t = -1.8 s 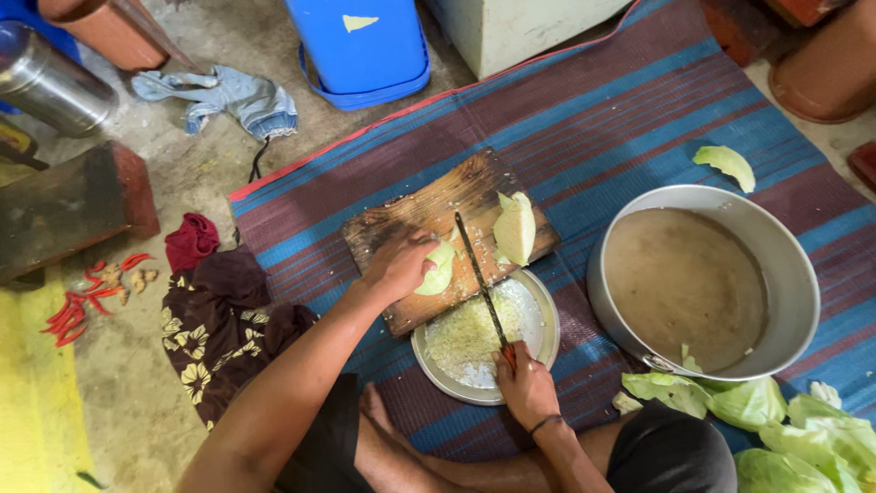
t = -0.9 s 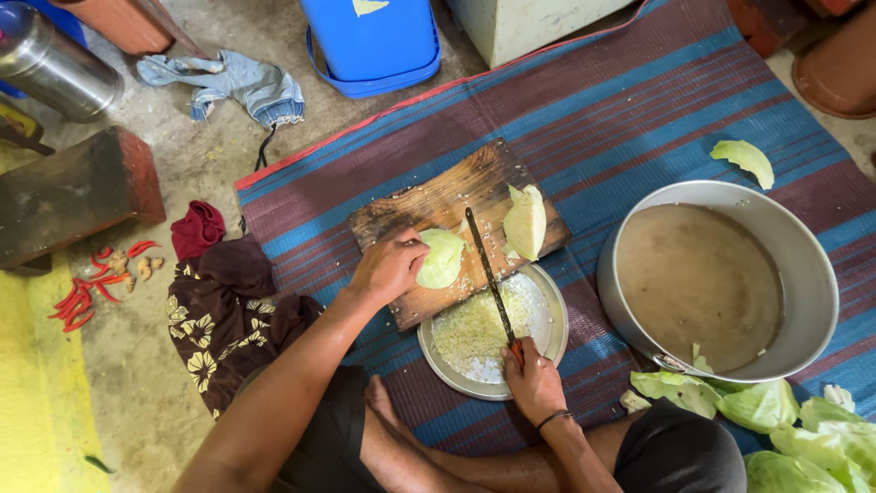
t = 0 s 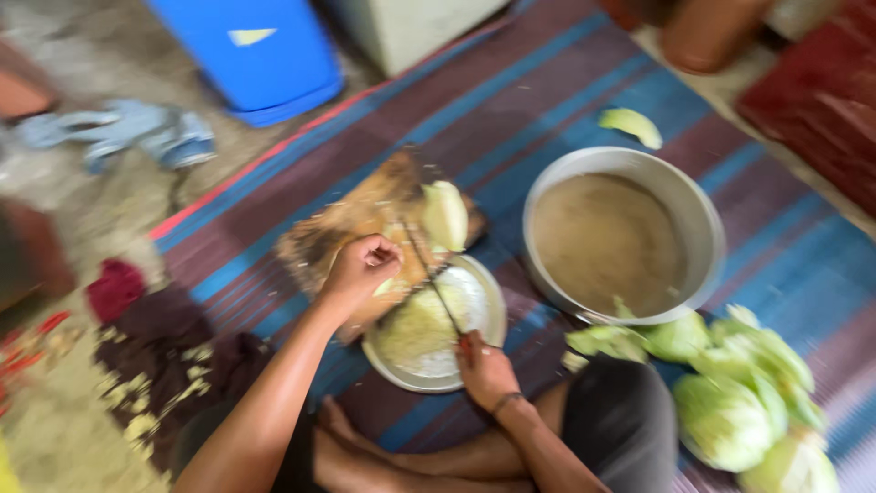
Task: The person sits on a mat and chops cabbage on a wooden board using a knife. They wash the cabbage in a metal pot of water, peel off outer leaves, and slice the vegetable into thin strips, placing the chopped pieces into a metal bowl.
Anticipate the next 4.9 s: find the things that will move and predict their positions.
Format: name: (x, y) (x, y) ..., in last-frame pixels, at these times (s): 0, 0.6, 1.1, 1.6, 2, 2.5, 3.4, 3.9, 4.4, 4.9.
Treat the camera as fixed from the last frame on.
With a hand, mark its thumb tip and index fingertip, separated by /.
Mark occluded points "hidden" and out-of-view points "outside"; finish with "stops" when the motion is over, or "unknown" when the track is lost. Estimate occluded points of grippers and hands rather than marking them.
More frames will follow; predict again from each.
long knife with reddish handle: (438, 290) (470, 296) (474, 327) (414, 269) (416, 265) (456, 284) stops
round cut piece of cabbage: (385, 278) (385, 278) (385, 278) (370, 269) (376, 271) (397, 264) (389, 258) stops
large round cabbage head: (721, 422) (721, 422) (721, 422) (721, 422) (721, 422) (736, 424) (835, 420) outside (739, 388) (599, 345)
left hand: (402, 262)/(400, 257) (741, 424)/(775, 402) (469, 301)/(461, 256) (375, 282)/(389, 252) (365, 272)/(385, 250) (387, 273)/(398, 243) (689, 430)/(688, 368) outside/(837, 415) (703, 391)/(686, 330) (600, 438)/(566, 275)
right hand: (459, 349)/(467, 341) (473, 355)/(487, 346) (470, 349)/(475, 346) (436, 324)/(449, 321) (449, 312)/(457, 310) (723, 399)/(796, 389) outside outside (818, 471)/(811, 375) (728, 373)/(602, 317)

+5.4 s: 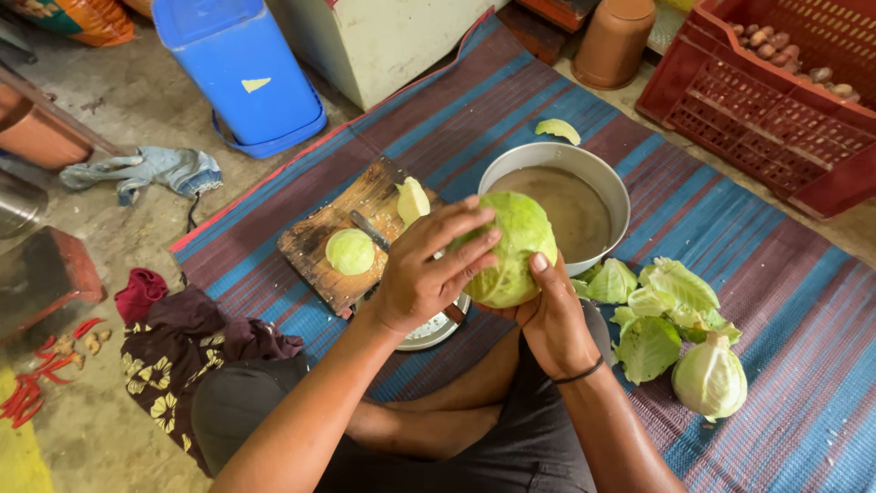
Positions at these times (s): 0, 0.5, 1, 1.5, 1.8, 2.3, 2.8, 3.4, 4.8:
large round cabbage head: (504, 249) (522, 259) (590, 301) (815, 334) (803, 354) (702, 349) (778, 337) (626, 267) (541, 219)
large outer cabbage leaf: hidden hidden (507, 213) (831, 202) (779, 233) (618, 212) (649, 351) hidden hidden
left hand: (493, 263)/(493, 234) (520, 250)/(515, 238) (465, 162)/(465, 170) (527, 237)/(523, 239) (675, 287)/(672, 268) (637, 242)/(641, 239) (676, 307)/(621, 289) (596, 225)/(636, 239) (475, 264)/(465, 252)
right hand: (542, 259)/(522, 229) (558, 265)/(532, 243) (666, 329)/(600, 279) outside/(816, 302) outside/(820, 320) (799, 382)/(704, 307) (862, 381)/(786, 318) (668, 312)/(687, 272) (559, 216)/(596, 204)

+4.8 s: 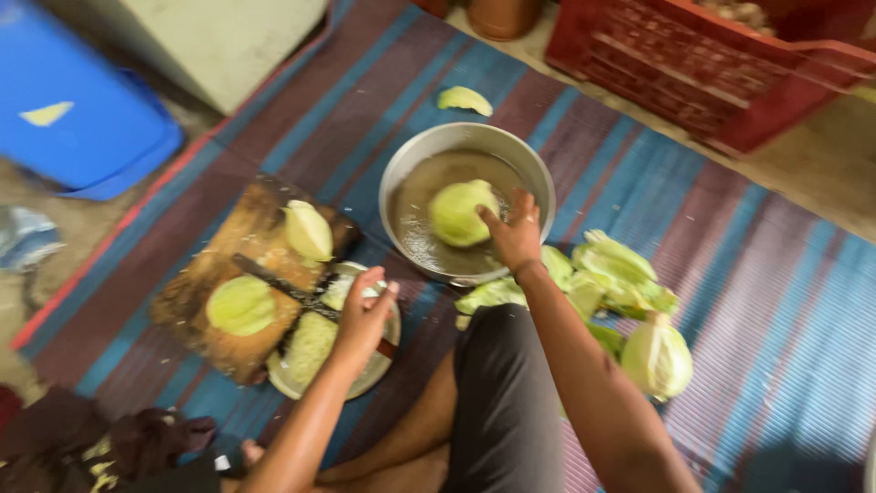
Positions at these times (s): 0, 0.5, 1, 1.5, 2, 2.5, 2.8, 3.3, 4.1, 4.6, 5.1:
large round cabbage head: (463, 212) (429, 183) stops
small cabbage head with stalk: (657, 359) (655, 357) (607, 312) (451, 239) (455, 229) (461, 237) (465, 239) (465, 240) (444, 217) (442, 210) (467, 201)
left hand: (394, 288)/(383, 271) (429, 290)/(424, 271) (445, 300)/(449, 286) (406, 305)/(411, 295) (385, 298)/(396, 300) (453, 243)/(439, 221) (473, 259)/(458, 207) (477, 257)/(456, 206) (434, 187)/(432, 192) (416, 183)/(436, 191) (464, 189)/(440, 175)
right hand: (479, 212)/(516, 188) (638, 340)/(681, 341) (667, 294)/(590, 270) (453, 269)/(470, 209) (503, 192)/(508, 188) (472, 169)/(463, 180) (509, 177)/(502, 183) (473, 205)/(465, 202) (503, 201)/(505, 209) (454, 172)/(448, 181) (498, 185)/(481, 187)

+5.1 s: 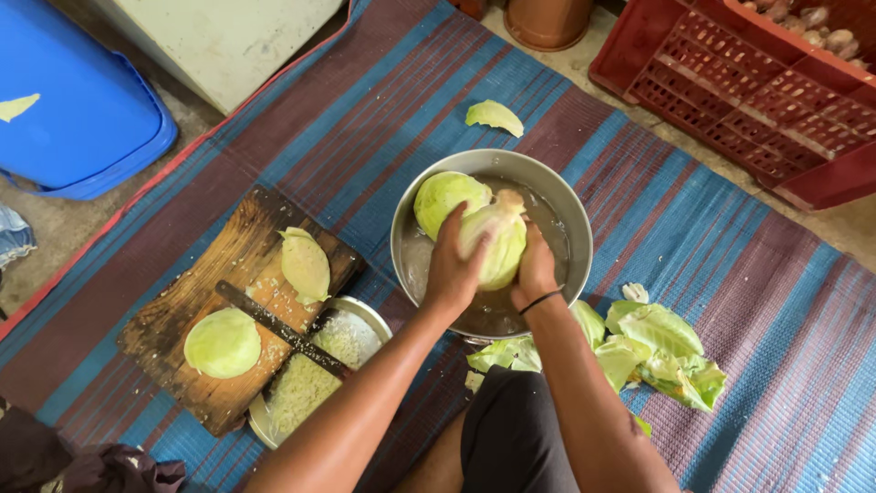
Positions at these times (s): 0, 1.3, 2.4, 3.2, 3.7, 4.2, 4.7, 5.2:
large round cabbage head: (448, 201) (446, 199) (448, 233) (470, 230) (478, 243) (457, 256) (471, 216) (471, 216)
small cabbage head with stalk: (493, 245) (499, 286) stops
left hand: (491, 231)/(464, 205) (474, 229)/(462, 195) (463, 208)/(446, 192) (455, 185)/(464, 205) (456, 207)/(466, 211) (467, 223)/(442, 211) (453, 217)/(460, 213) (437, 134)/(466, 138)
right hand: (529, 218)/(508, 216) (527, 210)/(519, 210) (524, 196)/(530, 200) (489, 219)/(493, 203) (516, 200)/(505, 212) (497, 193)/(489, 203) (509, 192)/(499, 187) (473, 183)/(442, 171)

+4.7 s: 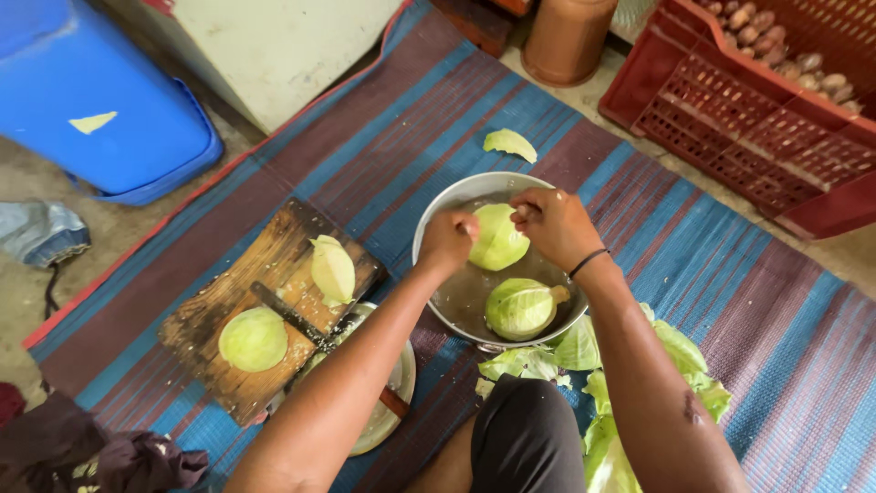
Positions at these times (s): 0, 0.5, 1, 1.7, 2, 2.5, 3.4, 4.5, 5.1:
long knife with reddish handle: (323, 342) (323, 342) (323, 342) (323, 342) (323, 342) (300, 336) (301, 319) (287, 314) (266, 319)
left hand: (470, 232)/(477, 229) (460, 154)/(485, 159) (466, 161)/(482, 165) (471, 238)/(487, 198) (421, 297)/(408, 241) (262, 350)/(258, 305) (258, 317)/(271, 307) (265, 323)/(271, 303) (251, 328)/(259, 320)
right hand: (523, 208)/(514, 203) (492, 195)/(464, 186) (475, 196)/(475, 196) (531, 238)/(539, 231) (518, 244)/(507, 240) (361, 375)/(371, 358) (336, 351)/(340, 330) (327, 352)/(339, 328) (316, 345)/(330, 330)

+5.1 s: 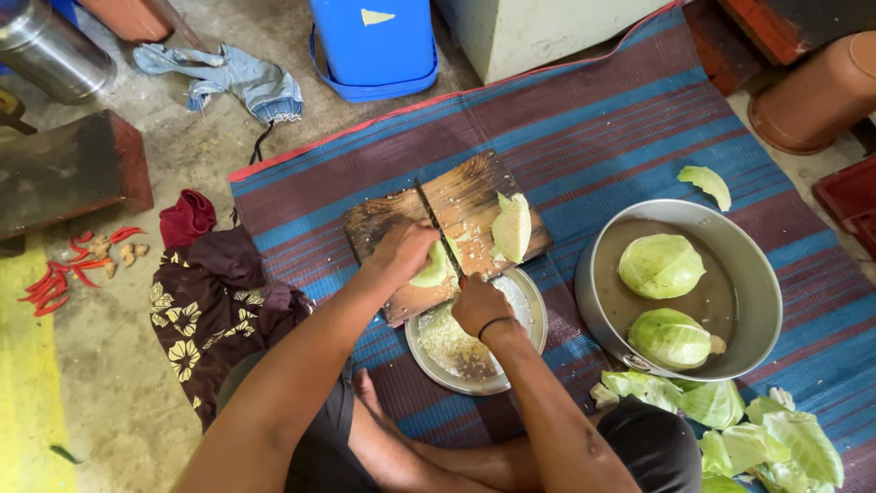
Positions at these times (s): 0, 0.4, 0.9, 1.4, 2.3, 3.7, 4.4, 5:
right hand: (463, 297)/(476, 289) (459, 291)/(468, 283) (457, 302)/(470, 292) (460, 301)/(472, 290) (452, 307)/(468, 294) (452, 310)/(463, 298) (450, 310)/(464, 299) (451, 311)/(466, 304)

